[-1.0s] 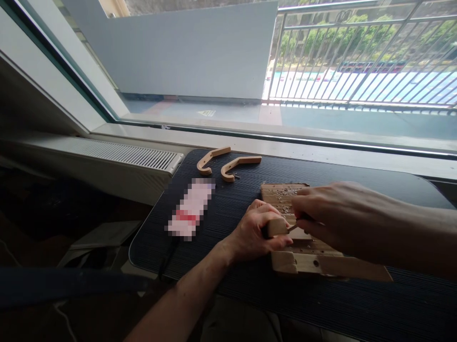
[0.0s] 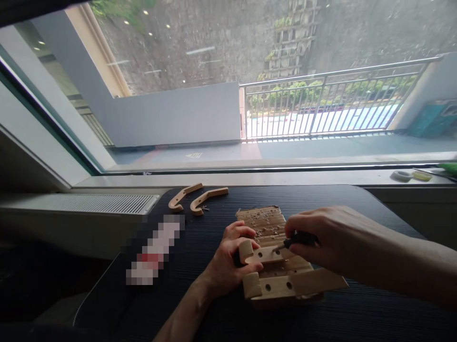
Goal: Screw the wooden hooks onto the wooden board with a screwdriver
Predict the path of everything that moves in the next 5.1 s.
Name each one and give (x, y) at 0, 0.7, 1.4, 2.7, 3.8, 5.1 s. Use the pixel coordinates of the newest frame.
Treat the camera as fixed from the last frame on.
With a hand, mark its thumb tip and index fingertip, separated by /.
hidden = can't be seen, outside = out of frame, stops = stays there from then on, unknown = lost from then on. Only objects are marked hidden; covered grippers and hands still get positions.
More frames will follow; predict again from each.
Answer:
black-handled screwdriver: (295, 240) (257, 242) (262, 233) (259, 240) stops
right hand: (298, 241)/(304, 247) (254, 236)/(257, 237) (254, 225)/(265, 229) (253, 224)/(262, 226) (262, 236)/(265, 239) (262, 232)/(267, 238)

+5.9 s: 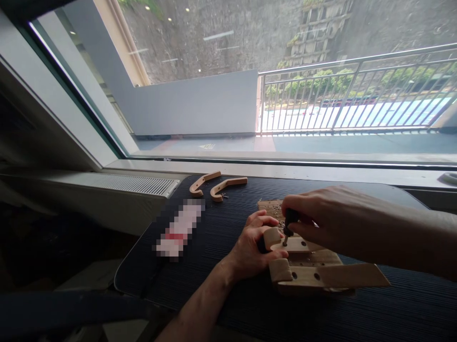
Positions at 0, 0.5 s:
right hand: (294, 221)/(302, 227) (286, 215)/(307, 222)

